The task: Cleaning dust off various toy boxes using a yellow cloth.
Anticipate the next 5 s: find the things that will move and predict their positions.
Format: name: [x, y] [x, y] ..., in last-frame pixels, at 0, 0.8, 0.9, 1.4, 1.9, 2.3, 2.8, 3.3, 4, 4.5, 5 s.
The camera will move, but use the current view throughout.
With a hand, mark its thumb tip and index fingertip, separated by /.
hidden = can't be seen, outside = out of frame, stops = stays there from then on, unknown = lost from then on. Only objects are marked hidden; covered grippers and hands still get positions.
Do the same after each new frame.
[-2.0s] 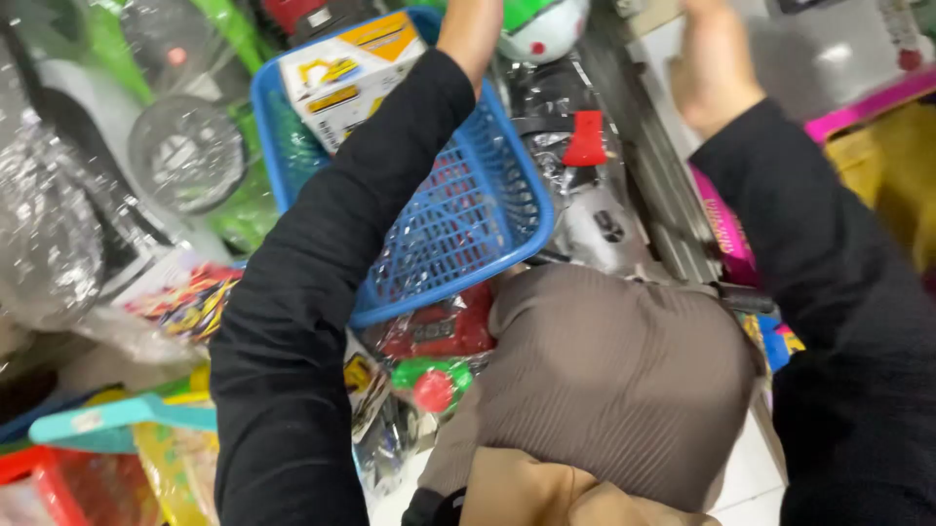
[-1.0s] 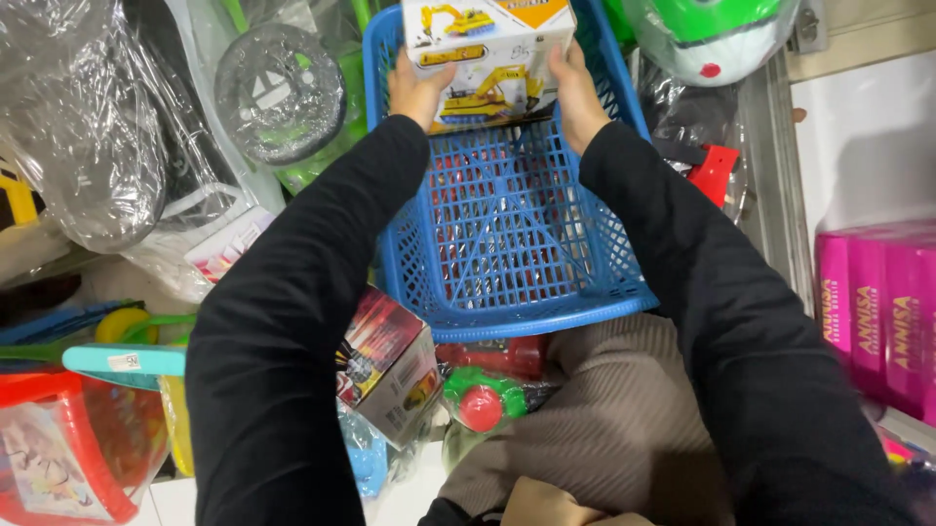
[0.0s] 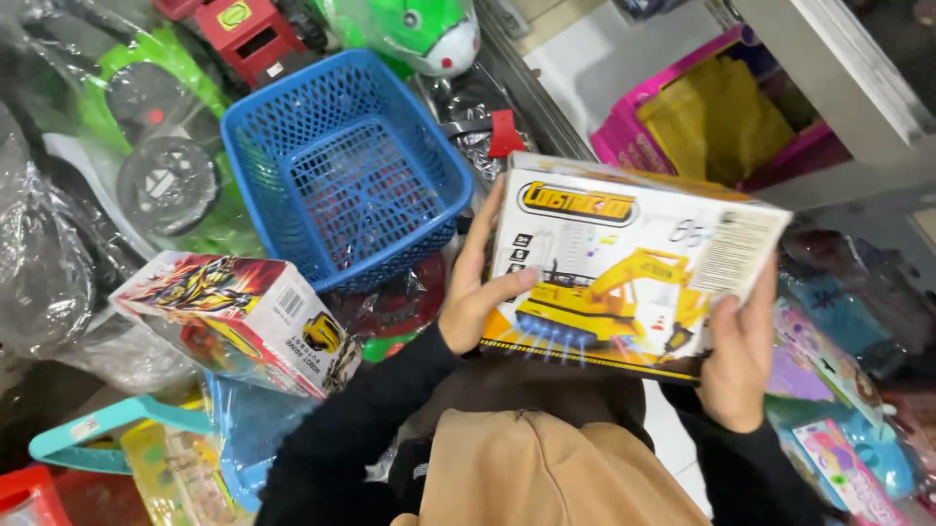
white and yellow excavator toy box: [629, 270] [618, 309] [611, 309] [593, 296] [585, 300] [585, 293] [588, 311] [590, 316] [593, 319] [586, 317] [588, 312]
yellow cloth: [714, 120] [783, 120] [778, 115] [723, 296] [729, 279] [723, 294] [740, 321] [721, 295] [726, 324] [723, 330] [731, 279]
left hand: [537, 283]/[509, 184] [537, 314]/[518, 230] [531, 313]/[511, 228] [514, 306]/[499, 222] [510, 313]/[495, 225] [508, 305]/[489, 216] [510, 312]/[493, 227] [513, 319]/[502, 234] [514, 323]/[503, 235] [508, 319]/[495, 231] [511, 319]/[495, 233]
right hand: [723, 296]/[764, 232] [688, 158]/[772, 108] [692, 163]/[757, 112] [702, 349]/[709, 305] [721, 326]/[673, 302] [712, 340]/[691, 297] [722, 364]/[705, 307] [700, 349]/[686, 314] [708, 357]/[685, 317] [706, 351]/[688, 305] [711, 344]/[695, 292]

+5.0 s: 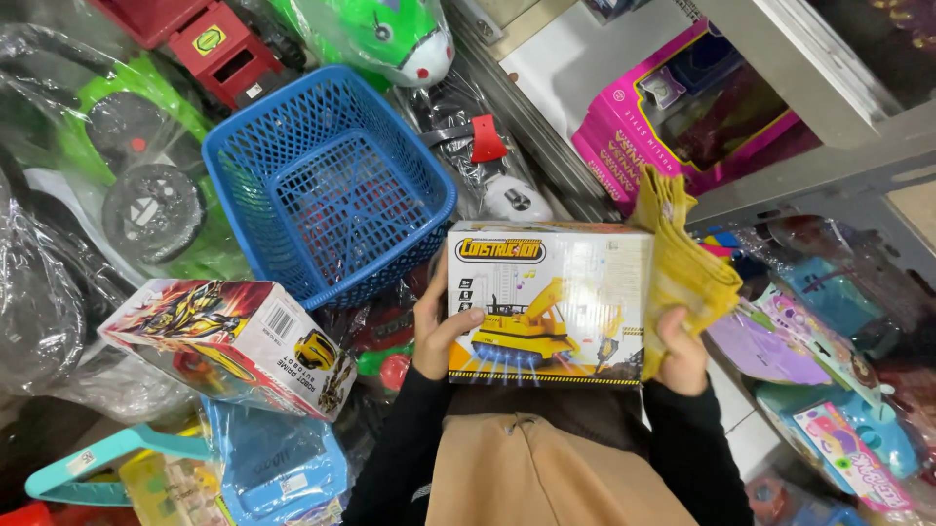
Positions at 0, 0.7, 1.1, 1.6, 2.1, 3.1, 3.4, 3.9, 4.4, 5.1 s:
white and yellow excavator toy box: [548, 304] [545, 306] [540, 305] [543, 303] [540, 306] [535, 308] [537, 309] [540, 304] [560, 324] [571, 308]
yellow cloth: [682, 266] [689, 310] [683, 300] [684, 274] [672, 254] [680, 298] [673, 278] [683, 316] [685, 245] [692, 230]
left hand: [478, 316]/[459, 243] [472, 315]/[455, 240] [469, 313]/[451, 241] [470, 314]/[456, 243] [469, 316]/[455, 246] [465, 321]/[450, 252] [466, 324]/[450, 254] [472, 332]/[426, 255] [472, 349]/[456, 299] [520, 354]/[504, 267]
right hand: [669, 326]/[654, 284] [675, 334]/[642, 296] [667, 325]/[643, 280] [668, 315]/[642, 267] [667, 305]/[648, 269] [676, 319]/[657, 277] [676, 304]/[649, 273] [667, 344]/[652, 300] [712, 282]/[687, 249] [689, 303]/[654, 280]

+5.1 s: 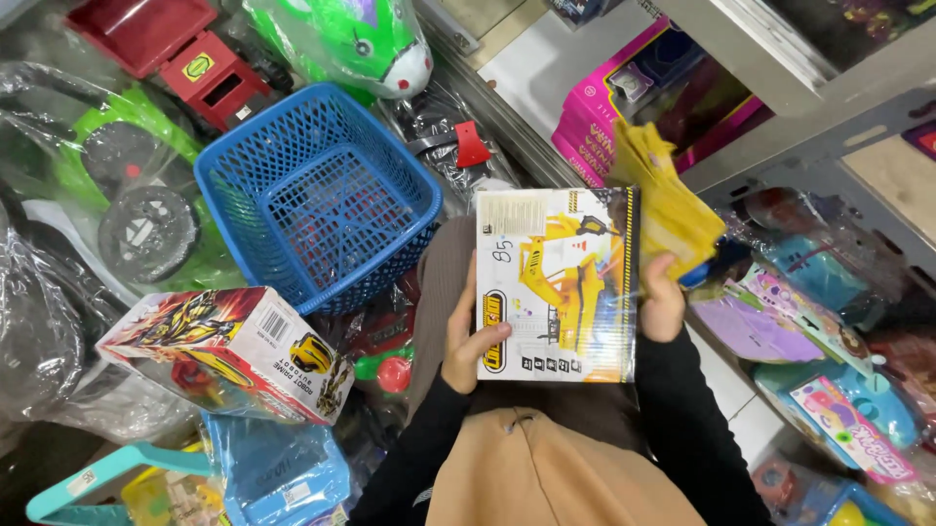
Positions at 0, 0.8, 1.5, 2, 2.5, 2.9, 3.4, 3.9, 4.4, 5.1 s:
white and yellow excavator toy box: [556, 285] [556, 288] [548, 284] [550, 284] [549, 281] [547, 284] [549, 283] [546, 286] [543, 282] [536, 282]
yellow cloth: [668, 205] [660, 197] [677, 288] [667, 295] [665, 276] [652, 210] [665, 248] [672, 311] [665, 301] [665, 277]
left hand: [510, 332]/[490, 252] [507, 334]/[484, 258] [497, 332]/[473, 258] [497, 330]/[475, 255] [499, 330]/[475, 254] [498, 333]/[474, 258] [499, 332]/[474, 255] [495, 330]/[475, 256] [491, 332]/[472, 258] [488, 329]/[467, 255]
right hand: [672, 275]/[638, 258] [668, 253]/[640, 249] [671, 327]/[652, 286] [660, 340]/[635, 299] [667, 308]/[639, 277] [655, 257]/[627, 243] [662, 280]/[627, 269] [660, 339]/[639, 306] [655, 350]/[637, 313] [652, 304]/[630, 273]

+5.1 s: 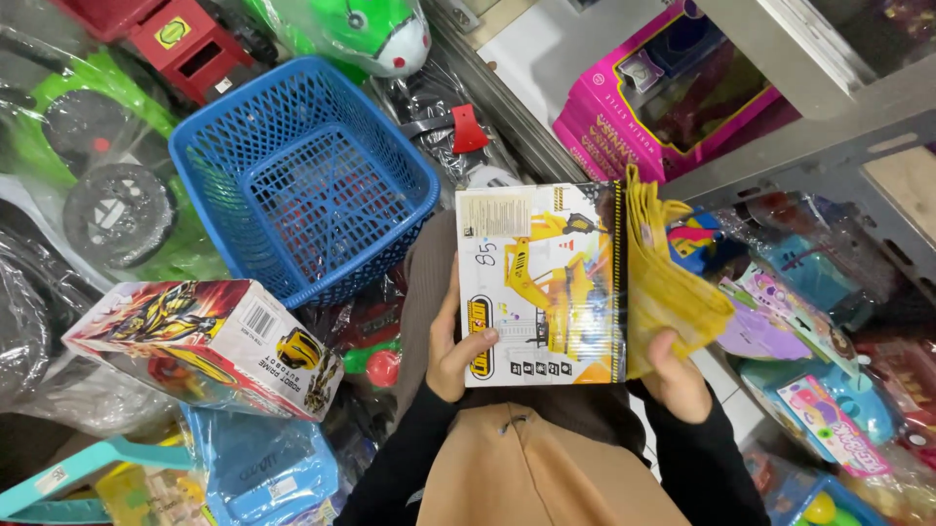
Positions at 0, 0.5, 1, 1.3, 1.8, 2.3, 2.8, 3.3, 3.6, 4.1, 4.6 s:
white and yellow excavator toy box: [540, 285] [547, 287] [552, 291] [549, 293] [547, 284] [553, 289] [550, 294] [561, 292] [566, 291] [566, 283] [560, 276]
yellow cloth: [670, 281] [665, 332] [667, 261] [659, 196] [644, 198] [666, 353] [673, 242] [666, 214] [689, 229] [669, 236] [669, 265]
left hand: [490, 335]/[466, 254] [491, 337]/[470, 254] [496, 344]/[472, 259] [495, 343]/[473, 261] [498, 340]/[474, 260] [497, 337]/[475, 257] [501, 344]/[475, 264] [508, 341]/[483, 260] [512, 336]/[490, 256] [514, 328]/[491, 247] [509, 322]/[488, 246]
right hand: [656, 309]/[632, 275] [651, 380]/[631, 337] [658, 300]/[630, 291] [656, 260]/[623, 252] [648, 253]/[608, 253] [663, 398]/[641, 353] [667, 301]/[632, 260] [677, 260]/[644, 236] [688, 285]/[648, 249] [671, 274]/[634, 263] [658, 293]/[631, 276]

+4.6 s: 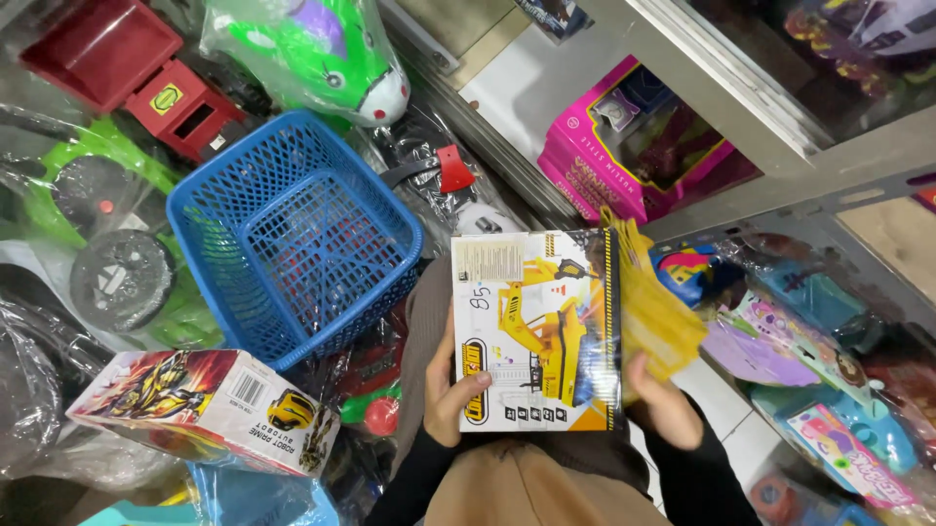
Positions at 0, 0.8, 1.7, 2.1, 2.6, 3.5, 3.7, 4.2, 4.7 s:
white and yellow excavator toy box: [537, 330] [538, 307] [527, 305] [522, 294] [511, 311] [521, 323] stops
yellow cloth: [655, 307] [652, 280] [647, 285] [644, 302] [625, 295] [650, 272] [645, 283] [639, 235] [641, 256]
left hand: [485, 380]/[467, 300] [487, 355]/[466, 282] [474, 354]/[450, 280] [476, 349]/[424, 285] [431, 255]/[361, 176] [450, 351]/[427, 284] [442, 351]/[420, 288] [447, 354]/[427, 289] [450, 347]/[429, 282]
right hand: [643, 338]/[620, 316] [660, 318]/[623, 299] [640, 281]/[604, 257] [638, 343]/[617, 314] [615, 343]/[609, 306] [663, 318]/[623, 298] [641, 340]/[624, 301] [636, 303]/[614, 274] [646, 318]/[619, 306]

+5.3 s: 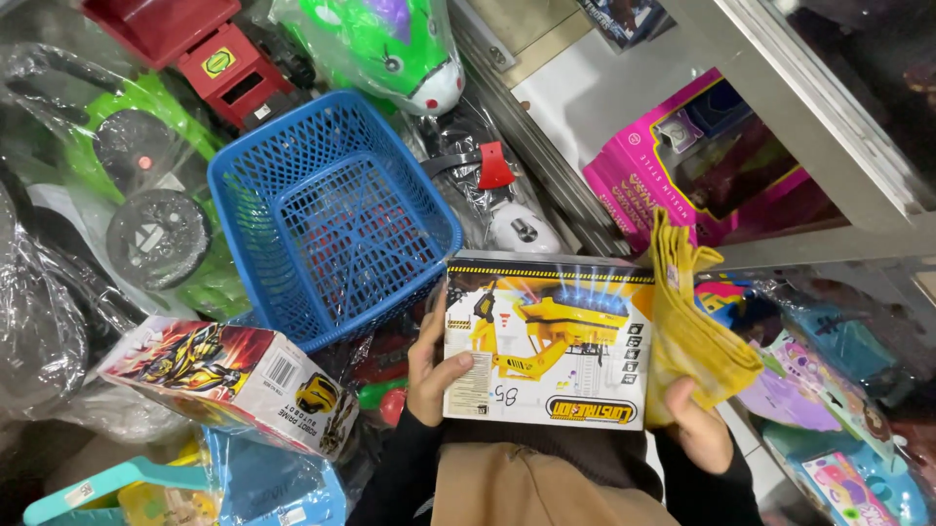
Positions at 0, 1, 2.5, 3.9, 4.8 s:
white and yellow excavator toy box: [548, 343] [549, 321] [531, 309] [523, 318] [515, 323]
yellow cloth: [692, 329] [673, 258] [678, 257] [648, 248] [655, 296]
left hand: [465, 357]/[448, 286] [472, 344]/[452, 267] [452, 333]/[432, 262] [443, 344]/[418, 272] [441, 352]/[407, 281]
right hand: [670, 367]/[642, 339] [682, 326]/[651, 326] [666, 316]/[642, 290] [652, 305]/[622, 295] [650, 323]/[617, 301]

